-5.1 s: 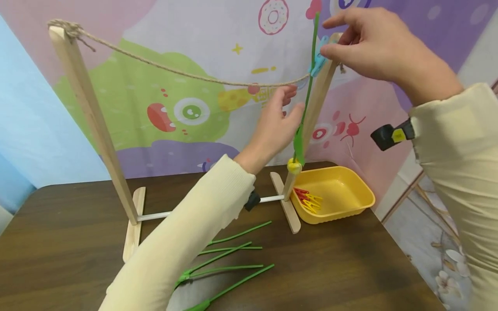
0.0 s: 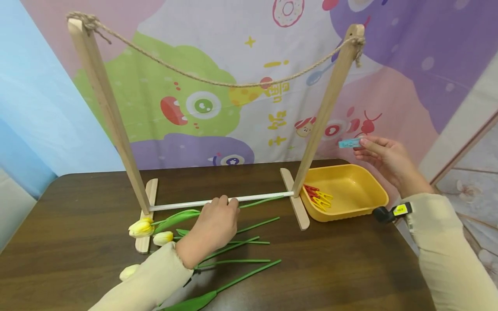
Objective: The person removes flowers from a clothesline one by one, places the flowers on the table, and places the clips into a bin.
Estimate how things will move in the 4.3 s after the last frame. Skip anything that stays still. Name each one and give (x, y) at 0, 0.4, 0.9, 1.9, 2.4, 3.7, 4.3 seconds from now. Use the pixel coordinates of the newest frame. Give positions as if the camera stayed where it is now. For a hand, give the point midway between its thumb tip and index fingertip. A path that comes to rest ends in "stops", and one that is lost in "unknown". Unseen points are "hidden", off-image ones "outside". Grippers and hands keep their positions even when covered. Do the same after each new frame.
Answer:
yellow tulip with green stem: (211, 212) (205, 219) (203, 224) (206, 228) (206, 231) (207, 236) (207, 236)
light blue clothespin: (350, 143) (346, 152) (341, 158) (333, 169) (327, 175) (319, 188) hidden
left hand: (233, 208) (231, 215) (228, 220) (228, 225) (225, 228) (223, 232) unknown
right hand: (350, 141) (345, 149) (341, 156) (334, 165) (325, 170) (318, 187) unknown

